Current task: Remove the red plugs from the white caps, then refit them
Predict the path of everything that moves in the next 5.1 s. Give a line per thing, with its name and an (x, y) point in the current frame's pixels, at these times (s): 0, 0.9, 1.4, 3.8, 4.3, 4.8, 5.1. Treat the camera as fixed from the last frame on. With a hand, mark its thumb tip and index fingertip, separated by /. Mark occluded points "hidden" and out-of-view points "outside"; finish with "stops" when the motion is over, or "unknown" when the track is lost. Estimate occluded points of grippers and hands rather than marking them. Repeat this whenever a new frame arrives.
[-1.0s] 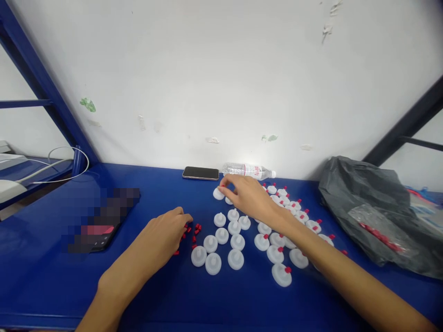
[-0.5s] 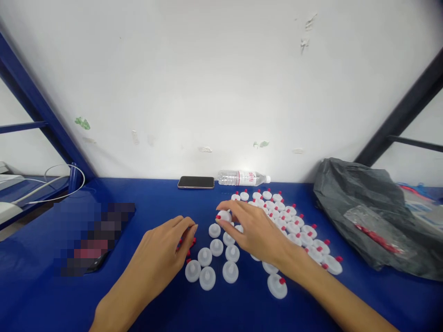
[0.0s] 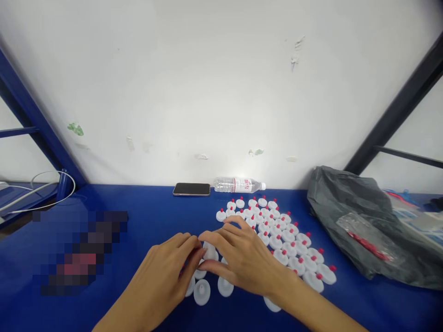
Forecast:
white cap: (208, 249) (257, 199) (229, 214) (213, 230) stops
white cap: (221, 216) (221, 216) (221, 216) (221, 216) (224, 213) (226, 216) (230, 216)
left hand: (200, 249)/(200, 261) (153, 216)/(141, 248) (168, 238)/(174, 246) unknown
right hand: (199, 263)/(201, 241) (248, 203)/(245, 193) (227, 221)/(225, 218) (229, 215)/(219, 210) (228, 217)/(219, 211) (225, 223)/(218, 211) (228, 221)/(224, 210)

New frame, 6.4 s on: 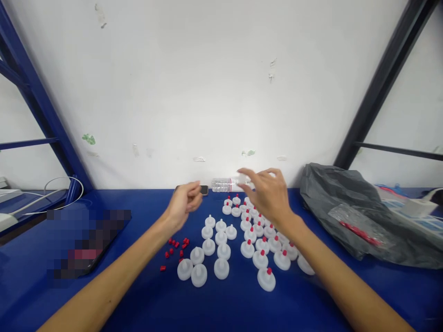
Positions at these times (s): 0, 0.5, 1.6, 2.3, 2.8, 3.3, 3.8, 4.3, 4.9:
white cap: (244, 179) (228, 206) (223, 219) stops
white cap: (226, 209) hidden (226, 208) (213, 207) (215, 200) (218, 205) (213, 199) (247, 184) (234, 200)
small red plug: hidden hidden (227, 204) (217, 198) (208, 192) hidden hidden hidden hidden
left hand: (210, 192)/(207, 197) (200, 215)/(198, 212) (199, 229)/(193, 228) (219, 211)/(216, 206) (217, 194)/(212, 199) (217, 196)/(208, 212) (215, 198)/(213, 204) (186, 175)/(180, 193) (197, 217)/(194, 215)
right hand: (239, 183)/(235, 175) (224, 209)/(223, 207) (228, 210)/(223, 206) (218, 207)/(217, 208) (213, 215)/(213, 193) (216, 210)/(214, 200) (217, 201)/(210, 194) (240, 190)/(239, 184) (230, 201)/(230, 202)

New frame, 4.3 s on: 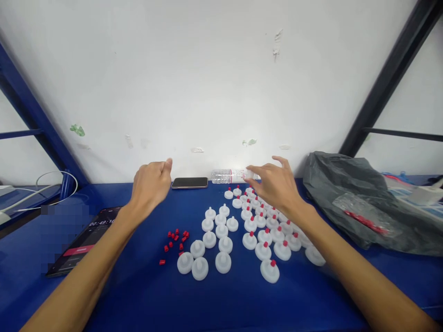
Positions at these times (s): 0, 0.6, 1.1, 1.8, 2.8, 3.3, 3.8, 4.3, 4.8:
white cap: (248, 173) (235, 191) (222, 199) (212, 193) hidden hidden hidden (205, 206) (205, 206)
white cap: (237, 203) (237, 203) (237, 203) (237, 203) (218, 199) (218, 197) (223, 198) (255, 169) (240, 190)
small red plug: (238, 197) hidden hidden hidden (214, 198) (216, 194) (216, 194) hidden hidden
left hand: (182, 166)/(177, 185) (196, 209)/(193, 206) (214, 200)/(211, 198) (210, 191)/(209, 192) (216, 198)/(218, 193) (224, 196)/(222, 193) (218, 197)/(217, 196) (194, 170)/(187, 191) (194, 203)/(191, 199)
right hand: (241, 180)/(240, 174) (231, 191)/(230, 192) (220, 199)/(221, 197) (231, 189)/(228, 191) (218, 203)/(211, 195) (221, 200)/(213, 184) (218, 202)/(215, 187) (248, 172)/(246, 167) (232, 191)/(233, 193)

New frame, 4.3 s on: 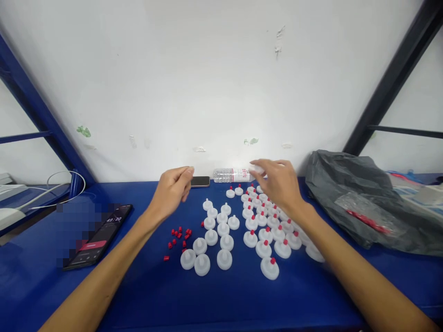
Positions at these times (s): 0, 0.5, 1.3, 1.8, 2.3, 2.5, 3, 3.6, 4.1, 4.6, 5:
white cap: (257, 170) (242, 190) (237, 201) stops
white cap: hidden hidden (248, 203) (217, 203) (219, 194) (217, 191) (221, 198) (249, 174) (237, 205) (231, 213) (231, 213)
small red plug: hidden hidden hidden (223, 201) (212, 188) (210, 183) (203, 197) (194, 215) stops
left hand: (197, 171)/(190, 191) (196, 202)/(193, 198) (198, 214)/(194, 212) (219, 205)/(217, 199) (217, 192)/(215, 194) (217, 188)/(213, 190) (220, 194)/(210, 208) (191, 189)/(189, 187) (196, 210)/(196, 208) (200, 207)/(196, 207) (207, 190)/(205, 193)
right hand: (250, 172)/(247, 167) (234, 191)/(234, 192) (243, 208)/(248, 208) (223, 203)/(217, 200) (225, 203)/(208, 186) (217, 207)/(214, 182) (219, 205)/(216, 192) (249, 177)/(246, 172) (234, 203)/(235, 204) (246, 217)/(247, 213) (238, 200)/(238, 200)

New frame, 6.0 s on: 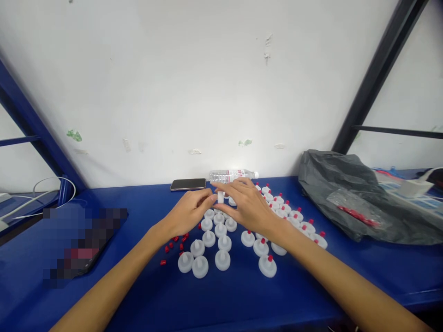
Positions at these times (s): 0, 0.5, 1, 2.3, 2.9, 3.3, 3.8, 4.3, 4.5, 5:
white cap: (220, 196) (234, 177) (238, 191) (227, 206) (227, 206) (227, 206) (227, 206) (227, 206) (227, 206) hidden
white cap: hidden hidden hidden (238, 195) (213, 195) (216, 199) (219, 198) (264, 165) (247, 179) (232, 196)
small red plug: hidden hidden hidden (240, 190) (213, 191) (210, 193) hidden hidden hidden hidden
left hand: (217, 195)/(207, 209) (207, 183)/(202, 200) (195, 206)/(191, 204) (199, 199)/(194, 200) (220, 202)/(215, 198) (224, 197)/(216, 206) (216, 195)/(214, 204) (202, 186)/(196, 192) (198, 197)/(192, 197) (205, 198)/(199, 203)
right hand: (215, 205)/(210, 188) (233, 181)/(227, 174) (231, 190)/(232, 190) (240, 193)/(237, 195) (225, 199)/(210, 182) (219, 201)/(212, 190) (218, 202)/(214, 190) (257, 167)/(251, 162) (244, 179)/(242, 177) (229, 195)/(227, 195)

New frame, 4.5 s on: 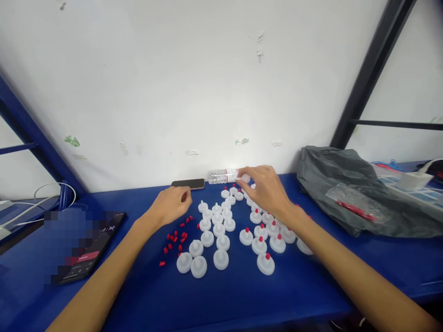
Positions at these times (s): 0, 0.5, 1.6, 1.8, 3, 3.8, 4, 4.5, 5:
white cap: (244, 178) (229, 195) (226, 205) (226, 205) hidden hidden hidden hidden hidden
white cap: hidden hidden hidden (244, 192) (209, 192) (220, 198) (220, 200) (249, 165) (244, 175)
left hand: (196, 198)/(191, 198) (202, 198)/(197, 203) (202, 196)/(203, 199) (203, 196)/(203, 199) (213, 192)/(205, 184) (214, 199)/(216, 200) (213, 196)/(211, 207) (190, 175)/(184, 193) (202, 212)/(188, 218)
right hand: (241, 178)/(239, 176) (226, 194)/(225, 194) (237, 199)/(236, 202) (240, 187)/(238, 192) (218, 206)/(209, 184) (216, 207)/(208, 189) (217, 205)/(212, 192) (248, 170)/(239, 163) (241, 179)/(240, 172)

